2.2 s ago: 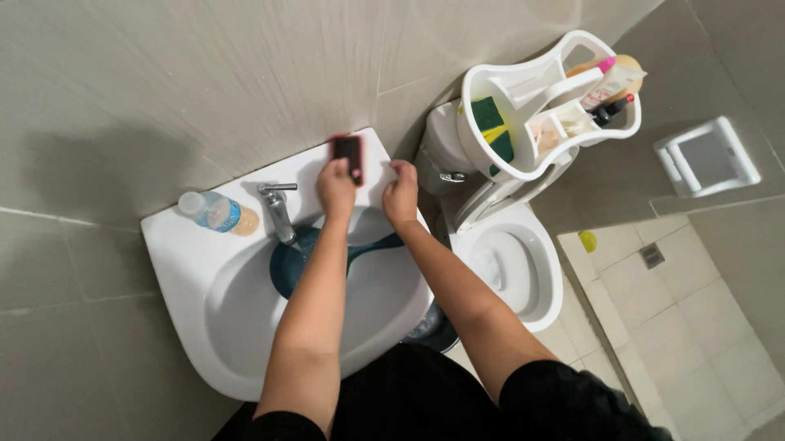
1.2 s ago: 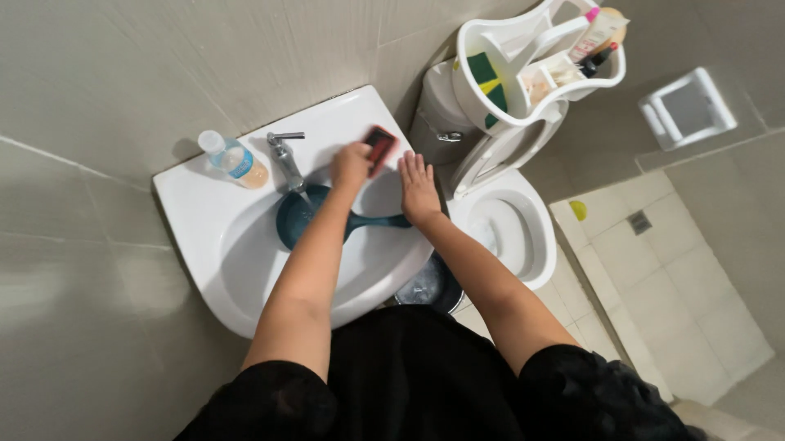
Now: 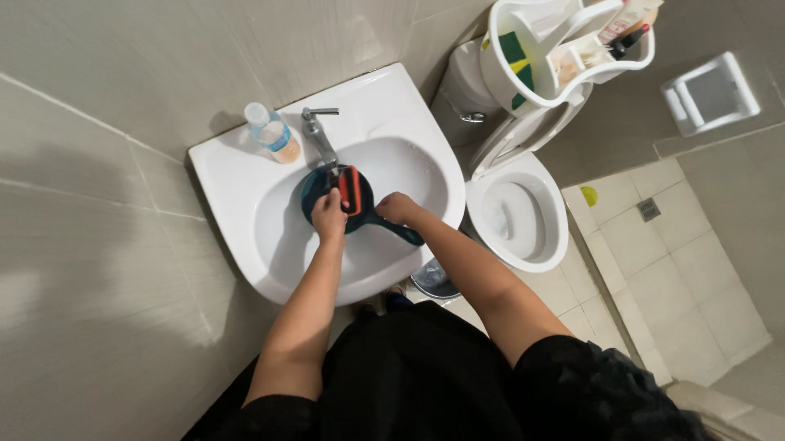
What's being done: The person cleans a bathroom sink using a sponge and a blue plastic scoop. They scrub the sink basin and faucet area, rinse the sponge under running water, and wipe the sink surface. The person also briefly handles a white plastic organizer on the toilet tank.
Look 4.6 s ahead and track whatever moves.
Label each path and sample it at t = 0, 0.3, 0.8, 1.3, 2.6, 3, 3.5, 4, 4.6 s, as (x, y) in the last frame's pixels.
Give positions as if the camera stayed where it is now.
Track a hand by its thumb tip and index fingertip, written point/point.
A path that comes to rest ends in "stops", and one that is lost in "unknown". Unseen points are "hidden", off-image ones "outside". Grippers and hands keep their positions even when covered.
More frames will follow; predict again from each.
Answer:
orange and black scrub sponge: (347, 190) (339, 195) (354, 219) (385, 135) (440, 150) (455, 156) (452, 158) (448, 198) (408, 251)
left hand: (337, 189)/(342, 198) (346, 202)/(338, 209) (353, 202)/(344, 204) (386, 134)/(374, 122) (437, 152)/(438, 135) (451, 158)/(450, 143) (456, 160)/(448, 147) (452, 206)/(443, 192) (404, 254)/(394, 243)
right hand: (375, 210)/(375, 210) (368, 193)/(361, 190) (371, 185)/(368, 182) (418, 142)/(412, 138) (468, 190)/(463, 182) (466, 188)/(461, 186) (474, 183)/(468, 183) (464, 178)/(455, 177) (409, 212)/(403, 207)

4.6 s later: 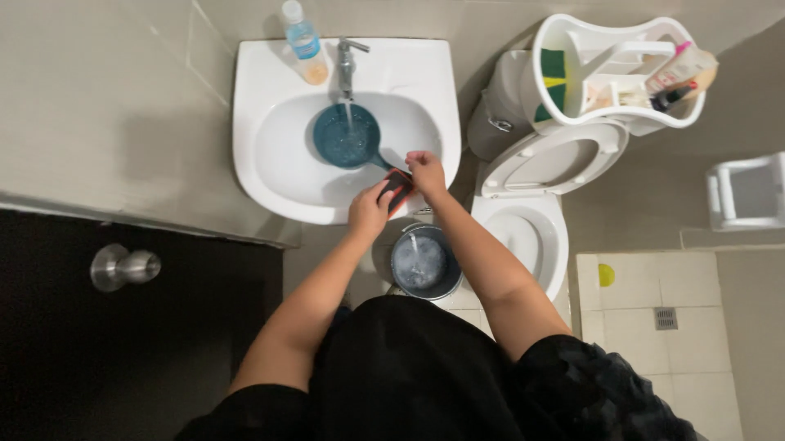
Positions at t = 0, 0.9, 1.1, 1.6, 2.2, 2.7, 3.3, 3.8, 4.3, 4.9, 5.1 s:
orange and black scrub sponge: (396, 191) (286, 168) (287, 162) (300, 153) (342, 136) (327, 135) (411, 125) (410, 141) (416, 146) (395, 187) (373, 192)
left hand: (390, 191)/(386, 180) (284, 172)/(276, 164) (284, 162)/(275, 156) (292, 146)/(286, 145) (338, 129)/(330, 122) (331, 137)/(325, 134) (402, 118)/(395, 125) (401, 135)/(402, 139) (410, 132)/(410, 136) (394, 187)/(389, 193) (376, 182)/(370, 191)
right hand: (412, 162)/(409, 156) (356, 189)/(347, 181) (348, 186)/(341, 178) (360, 179)/(357, 174) (359, 167)/(354, 163) (363, 149)/(362, 145) (389, 159)/(385, 159) (420, 140)/(408, 160) (413, 171)/(419, 179) (409, 152)/(412, 158) (405, 160)/(409, 162)

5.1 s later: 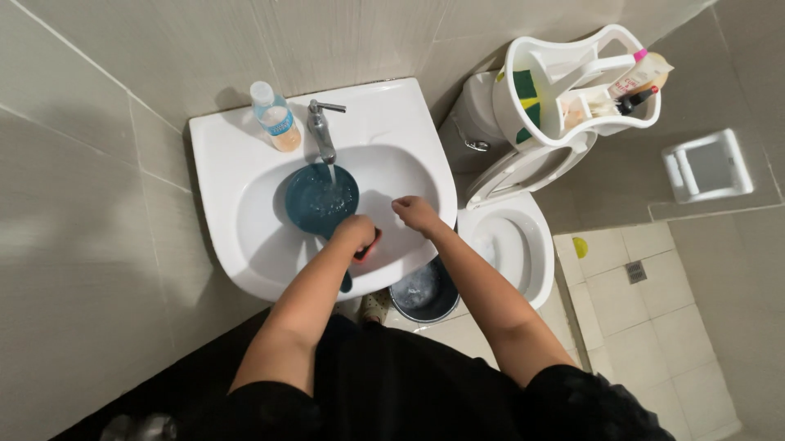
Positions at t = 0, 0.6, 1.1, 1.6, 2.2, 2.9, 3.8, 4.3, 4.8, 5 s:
orange and black scrub sponge: (368, 244) (394, 228) (379, 259) (374, 252) (364, 241) (328, 229) (264, 204) (270, 184) (279, 177) (293, 171)
blue plastic scoop: (321, 198) (321, 198) (319, 205) (323, 201) (356, 211) (348, 210) (345, 191) stops
left hand: (369, 233)/(364, 244) (393, 220)/(390, 224) (376, 240)/(368, 241) (378, 251)/(371, 252) (345, 231)/(345, 218) (326, 216)/(321, 215) (274, 218)/(263, 218) (270, 196)/(272, 196) (277, 188)/(280, 190) (298, 181)/(299, 176)
right hand: (394, 205)/(396, 204) (407, 195)/(399, 190) (339, 210)/(346, 211) (341, 222)/(358, 218) (378, 218)/(386, 185) (372, 219)/(375, 183) (306, 210)/(302, 201) (318, 167)/(313, 157) (337, 178)/(336, 165) (335, 175)/(332, 164)

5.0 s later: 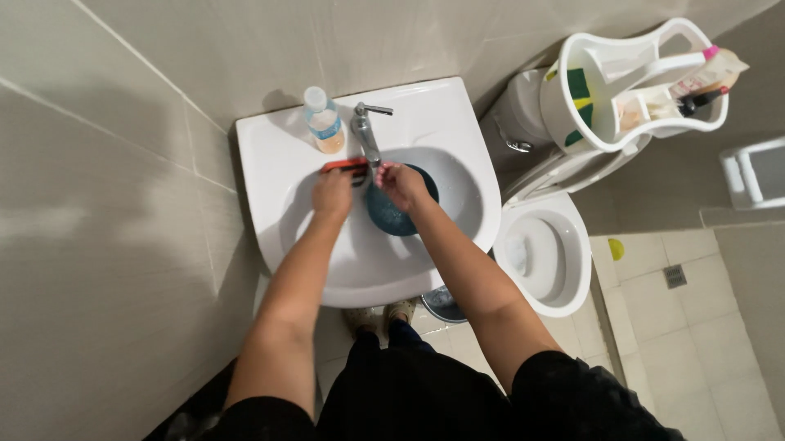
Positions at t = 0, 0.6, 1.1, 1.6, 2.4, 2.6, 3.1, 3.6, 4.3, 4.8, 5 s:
orange and black scrub sponge: (346, 172) (380, 150) (382, 171) (337, 181) (352, 182) (350, 175) (328, 186) (339, 176) (356, 164) (355, 162) (329, 181)
blue plastic scoop: (402, 200) (404, 196) (409, 213) (402, 220) (410, 213) (403, 213) (389, 194) (389, 194) (389, 194) (389, 194) (379, 184)
left hand: (350, 182)/(351, 177) (383, 169)/(376, 166) (379, 182)/(375, 180) (340, 195)/(336, 192) (353, 189)/(353, 188) (343, 179)/(343, 177) (328, 197)/(325, 194) (338, 183)/(342, 181) (347, 171)/(351, 170) (340, 159)/(341, 158) (324, 186)/(331, 185)
right hand: (385, 176)/(382, 165) (388, 225)/(389, 231) (412, 226)/(410, 223) (413, 229)/(400, 223) (415, 221)/(405, 216) (405, 229)/(399, 226) (365, 184)/(361, 183) (357, 160)/(353, 148) (381, 167)/(385, 162) (378, 188)/(375, 184) (377, 188)/(378, 187)

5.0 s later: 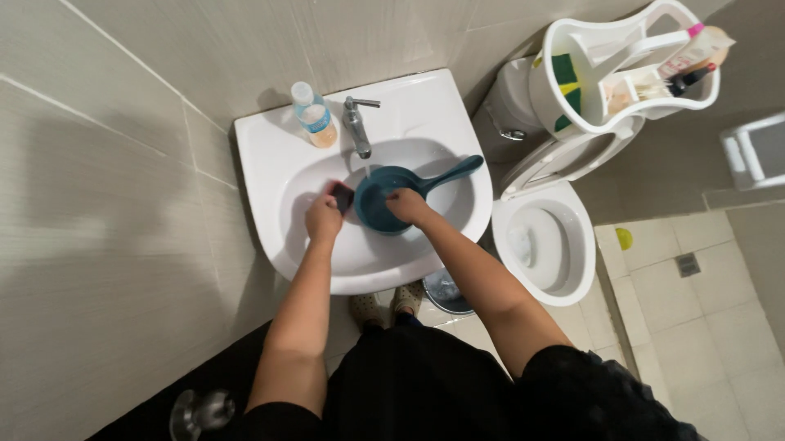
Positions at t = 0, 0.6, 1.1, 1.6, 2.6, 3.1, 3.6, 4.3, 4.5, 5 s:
orange and black scrub sponge: (339, 197) (377, 282) stops
blue plastic scoop: (389, 200) (386, 206) (386, 206) (392, 218) (425, 236) (449, 234) (445, 176) (429, 124) (437, 123) (437, 123)
left hand: (333, 202)/(340, 201) (368, 162)/(364, 160) (345, 184)/(344, 177) (360, 220)/(358, 210) (387, 239)/(392, 250) (404, 232)/(417, 245) (409, 186)/(402, 170) (376, 209)/(376, 203) (368, 205)/(366, 199) (360, 238)/(357, 231)
right hand: (386, 201)/(388, 200) (379, 192)/(371, 181) (362, 182)/(353, 174) (385, 207)/(388, 210) (377, 246)/(389, 231) (403, 236)/(406, 228) (432, 216)/(432, 209) (413, 162)/(404, 145) (404, 208)/(393, 200) (368, 206)/(360, 201)

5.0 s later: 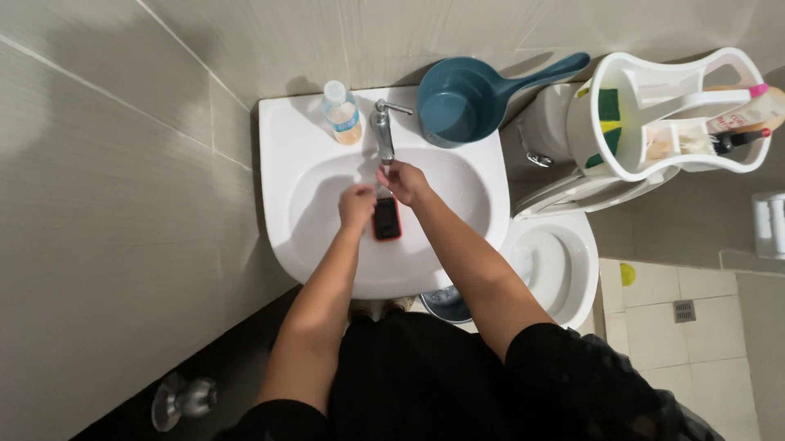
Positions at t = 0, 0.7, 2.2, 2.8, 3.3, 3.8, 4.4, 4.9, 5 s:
orange and black scrub sponge: (386, 218) (386, 198) (447, 134) (440, 135) (468, 135) (478, 176) (497, 213) (485, 235) (493, 234)
left hand: (375, 195)/(373, 188) (387, 216)/(381, 204) (419, 162)/(429, 154) (421, 161)/(423, 155) (444, 165)/(445, 157) (455, 182)/(453, 177) (473, 202)/(467, 193) (472, 203)/(460, 198) (480, 203)/(469, 199)
right hand: (388, 167)/(381, 160) (402, 175)/(398, 163) (432, 163)/(431, 148) (449, 162)/(447, 155) (452, 175)/(452, 166) (481, 174)/(477, 168) (501, 227)/(497, 213) (517, 211)/(514, 201) (518, 208)/(516, 197)

